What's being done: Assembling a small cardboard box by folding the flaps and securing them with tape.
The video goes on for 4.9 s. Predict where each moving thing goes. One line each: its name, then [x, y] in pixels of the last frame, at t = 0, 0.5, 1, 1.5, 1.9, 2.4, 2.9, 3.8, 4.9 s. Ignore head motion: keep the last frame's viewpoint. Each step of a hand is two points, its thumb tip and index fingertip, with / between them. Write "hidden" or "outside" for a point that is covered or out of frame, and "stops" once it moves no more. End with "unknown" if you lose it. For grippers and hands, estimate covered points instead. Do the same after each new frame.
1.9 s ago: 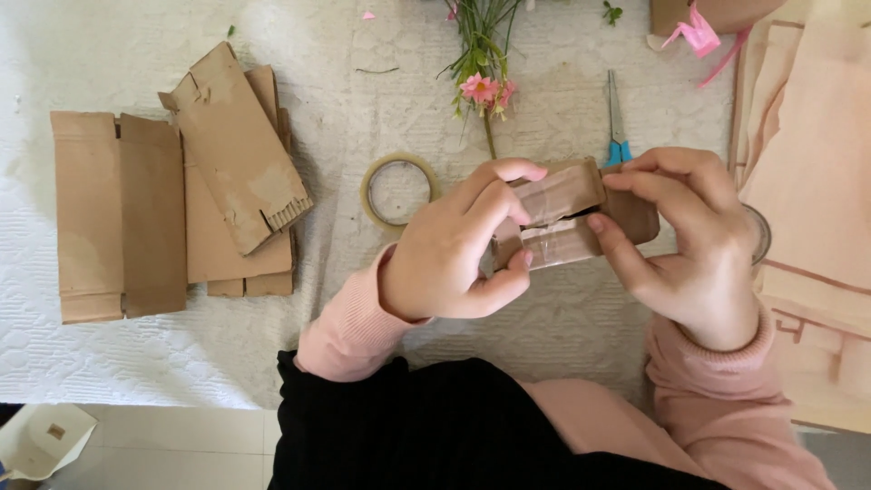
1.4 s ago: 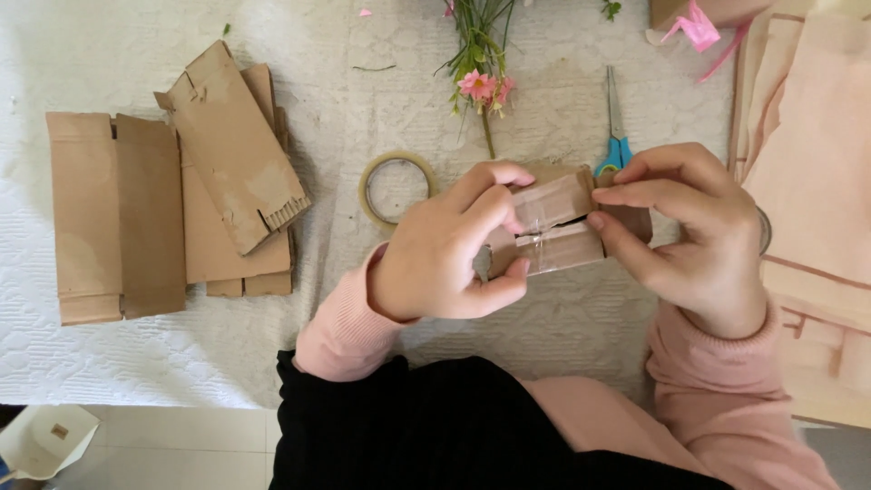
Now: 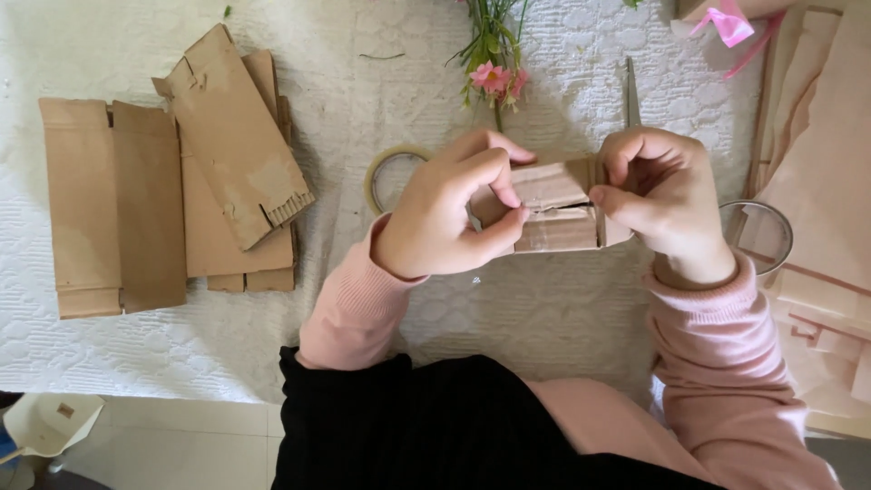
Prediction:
small tall cardboard box: [555, 206] [555, 209] [555, 205] [554, 213] [560, 199] [567, 179] [539, 157] [574, 207] [576, 212]
left hand: [526, 204]/[502, 206] [535, 210]/[501, 214] [542, 217]/[504, 207] [552, 251]/[534, 185] [517, 224]/[497, 166] [522, 233]/[504, 160] [495, 213]/[474, 140] [534, 270]/[519, 205] [535, 255]/[526, 217]
right hand: [587, 188]/[624, 190] [589, 198]/[632, 195] [595, 186]/[616, 192] [575, 212]/[569, 185] [617, 194]/[623, 140] [638, 185]/[700, 232] [605, 141]/[660, 181] [590, 215]/[607, 214] [612, 226]/[618, 234]

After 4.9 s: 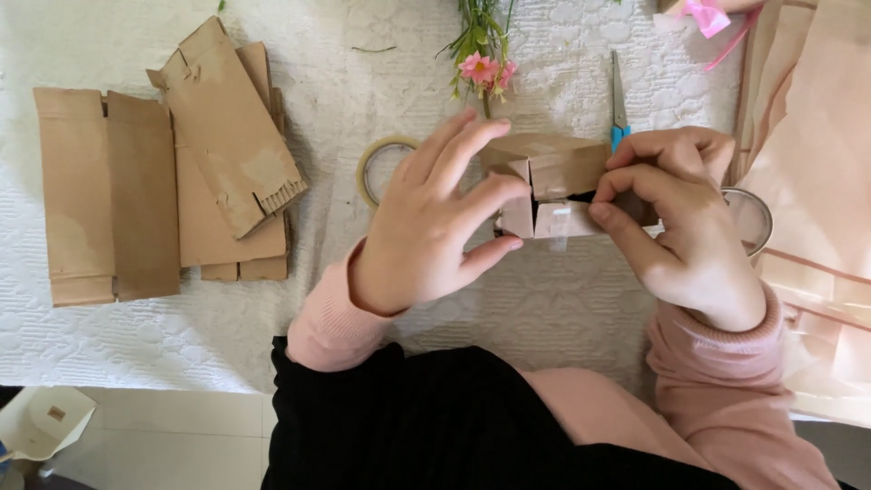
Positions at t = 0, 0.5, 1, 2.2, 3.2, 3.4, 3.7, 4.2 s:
small tall cardboard box: [561, 191] [561, 188] [553, 179] stops
left hand: [523, 234]/[512, 195] [535, 227]/[551, 201] [528, 223]/[510, 200] [534, 215]/[520, 193] [534, 220]/[513, 215] [535, 219]/[515, 214] [538, 216]/[514, 217] [538, 230]/[517, 203]
right hand: [596, 204]/[602, 212] [572, 198]/[584, 199] [577, 189]/[582, 186] [534, 234]/[540, 192] [585, 208]/[580, 215] [559, 207]/[547, 203] [557, 224]/[548, 214] [563, 213]/[552, 213]

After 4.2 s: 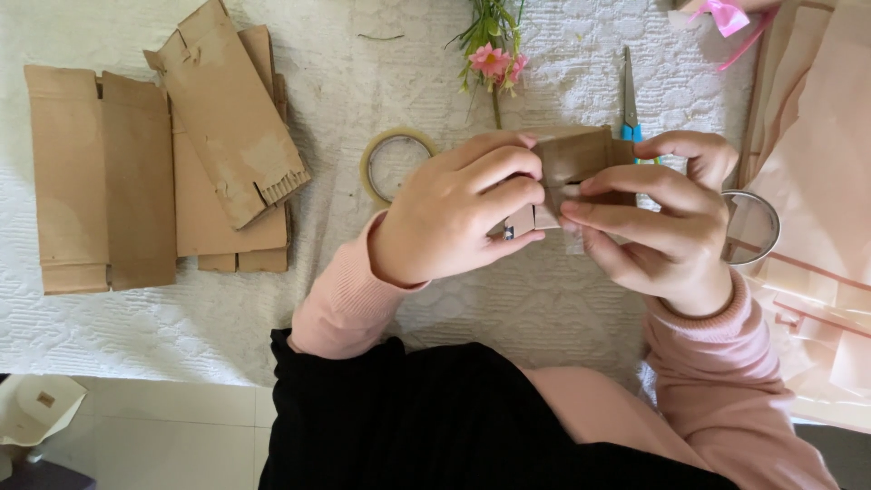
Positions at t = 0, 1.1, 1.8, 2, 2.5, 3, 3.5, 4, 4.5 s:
small tall cardboard box: [569, 174] [565, 169] [560, 153] [559, 144] [558, 131] [560, 127] [560, 175] [701, 130] [690, 92]
left hand: [550, 229]/[530, 202] [548, 221]/[534, 190] [552, 230]/[545, 157] [559, 190]/[539, 154] [559, 180]/[538, 143] [561, 176]/[556, 122] [541, 230]/[537, 132] [508, 160]/[501, 183] [545, 194]/[548, 211]
right hand: [578, 214]/[567, 214] [562, 224]/[554, 218] [549, 207]/[547, 199] [548, 205]/[546, 188] [606, 197]/[620, 133] [613, 180]/[608, 132] [595, 234]/[657, 150] [836, 103]/[826, 25] [804, 79]/[771, 51]

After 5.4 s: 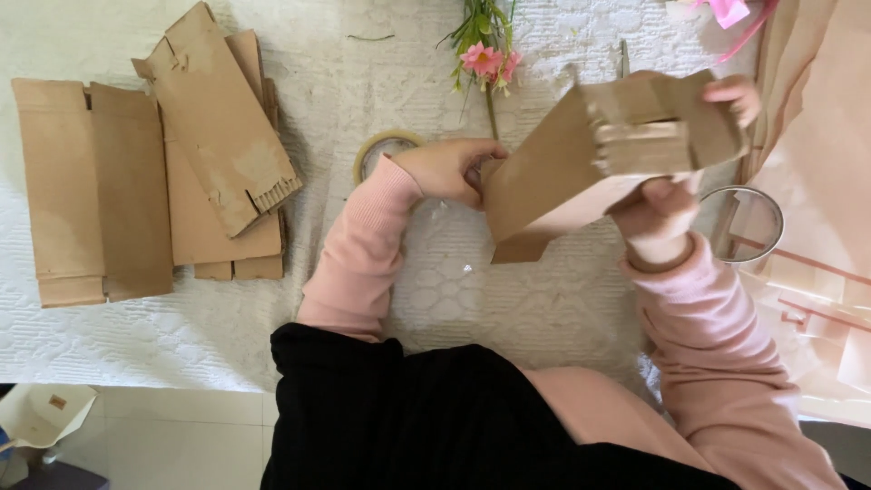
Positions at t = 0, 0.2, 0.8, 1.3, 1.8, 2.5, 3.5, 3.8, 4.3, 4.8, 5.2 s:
small tall cardboard box: [606, 157] [578, 177] [558, 195] [541, 200] [549, 211] stops
roll of clear yellowish tape: [392, 165] [392, 165] [393, 174] [413, 165] [554, 128] [533, 105] [564, 141] [579, 156] [568, 136] [569, 145] [577, 129]
left hand: [480, 205]/[512, 170] [474, 205]/[510, 166] [427, 232]/[404, 147] [417, 182]/[395, 183] [477, 125]/[508, 118] [489, 111]/[512, 97] [563, 189]/[568, 139] [531, 158]/[540, 134] [560, 182]/[576, 148] [540, 152]/[543, 148] [565, 194]/[576, 150]
right hand: [681, 185]/[701, 105] [605, 206]/[654, 140] [572, 238]/[630, 172] [599, 252]/[604, 175] [740, 126]/[755, 0] [590, 148]/[579, 133] [613, 157]/[598, 159] [652, 165]/[624, 162] [613, 157]/[601, 166] [640, 173]/[612, 171] [633, 160]/[616, 164]

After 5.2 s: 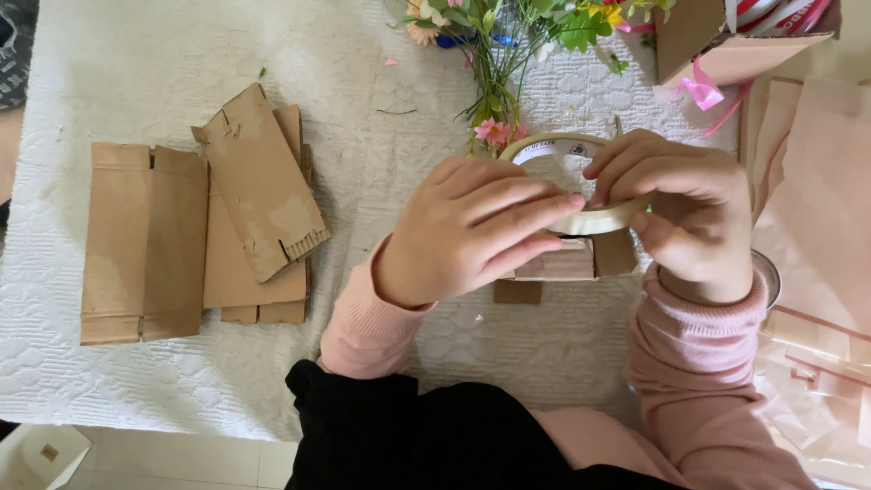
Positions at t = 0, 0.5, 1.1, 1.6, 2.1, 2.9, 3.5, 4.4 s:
roll of clear yellowish tape: [572, 184] [563, 189] [579, 203] [555, 176] [566, 190] [545, 188] [531, 147] [519, 108]
left hand: [567, 239]/[575, 201] [554, 208]/[579, 209] [547, 221]/[548, 204] [555, 191]/[569, 198] [533, 214]/[542, 195] [564, 212]/[584, 208] [554, 194]/[565, 195] [489, 155]/[466, 171]
right hand: [623, 211]/[610, 214] [617, 233]/[602, 227] [650, 229]/[624, 234] [595, 216]/[579, 215] [633, 215]/[606, 217] [574, 226]/[577, 210] [579, 195]/[606, 179] [687, 160]/[757, 186]

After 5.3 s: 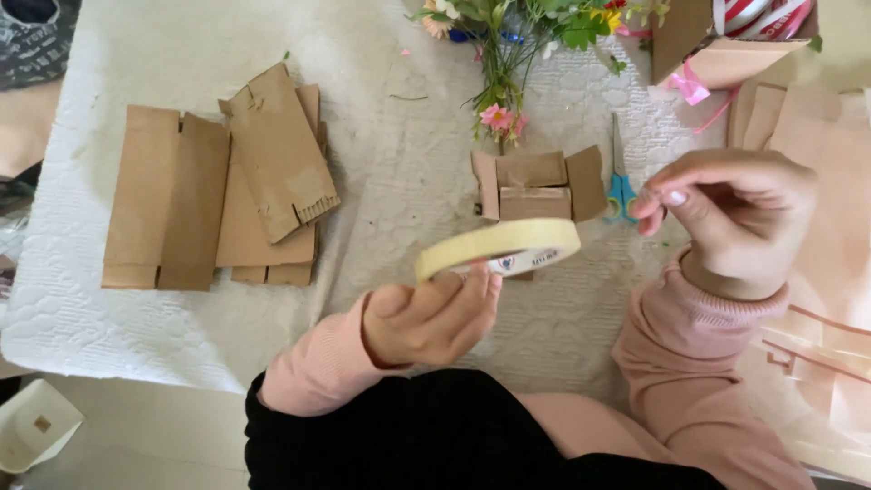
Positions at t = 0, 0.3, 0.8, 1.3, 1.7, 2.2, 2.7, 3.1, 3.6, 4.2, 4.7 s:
roll of clear yellowish tape: [498, 250] [490, 286] [536, 318] [534, 357] [538, 309] [543, 319] [525, 351] [530, 323] [536, 349] [555, 314] [555, 309]
left hand: [483, 294]/[485, 287] [488, 310]/[489, 320] [504, 362]/[499, 331] [516, 345]/[528, 330] [510, 343]/[484, 333] [532, 340]/[560, 308] [536, 369]/[572, 323] [565, 384]/[532, 274] [551, 346]/[552, 283] [558, 296]/[591, 265] [564, 298]/[589, 265]
right hand: [664, 184]/[652, 183] [607, 269]/[579, 258] [567, 314]/[541, 311] [588, 326]/[557, 323] [603, 326]/[573, 323] [606, 319]/[573, 316] [603, 339]/[591, 326] [577, 302]/[572, 298] [674, 301]/[685, 294] [571, 115]/[609, 90] [554, 127]/[584, 103]

